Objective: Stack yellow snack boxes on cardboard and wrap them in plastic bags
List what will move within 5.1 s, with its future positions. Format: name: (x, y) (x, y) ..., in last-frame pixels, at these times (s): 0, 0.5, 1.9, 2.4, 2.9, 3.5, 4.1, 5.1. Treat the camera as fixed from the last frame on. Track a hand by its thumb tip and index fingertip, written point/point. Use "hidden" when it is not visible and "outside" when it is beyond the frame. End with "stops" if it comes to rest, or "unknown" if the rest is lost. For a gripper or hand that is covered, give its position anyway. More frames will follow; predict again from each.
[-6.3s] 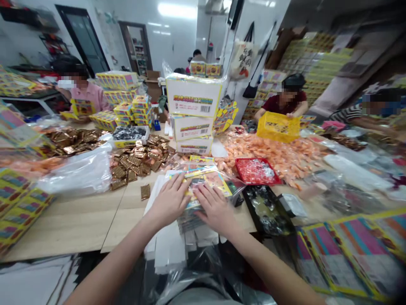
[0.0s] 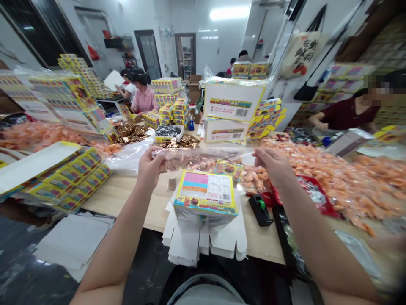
clear plastic bag: (206, 174) (194, 183) (209, 189) (205, 191) (205, 200) (204, 206) (206, 207) (209, 207)
left hand: (169, 150)/(164, 152) (172, 150)/(177, 151) (203, 161)/(199, 160) (203, 159)/(197, 168) (198, 219)/(205, 215) (190, 236)/(196, 237) (192, 214)/(189, 216) (193, 210)/(189, 211)
right hand: (252, 150)/(252, 156) (179, 162)/(173, 155) unknown

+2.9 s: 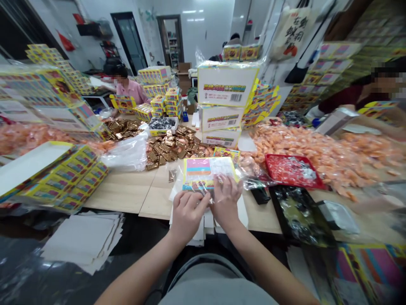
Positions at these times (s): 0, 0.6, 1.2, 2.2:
clear plastic bag: (208, 183) (208, 190) (210, 191) (212, 190)
left hand: (203, 201)/(210, 196) (197, 218)/(203, 216) (196, 198)/(194, 201) (197, 194)/(193, 196)
right hand: (210, 191)/(214, 177) (228, 198)/(228, 203) (227, 206)/(229, 200) (244, 185)/(240, 186)

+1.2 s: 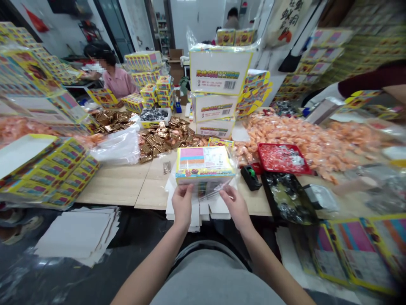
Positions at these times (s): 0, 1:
right hand: (222, 191)/(223, 186) (237, 171)/(233, 172)

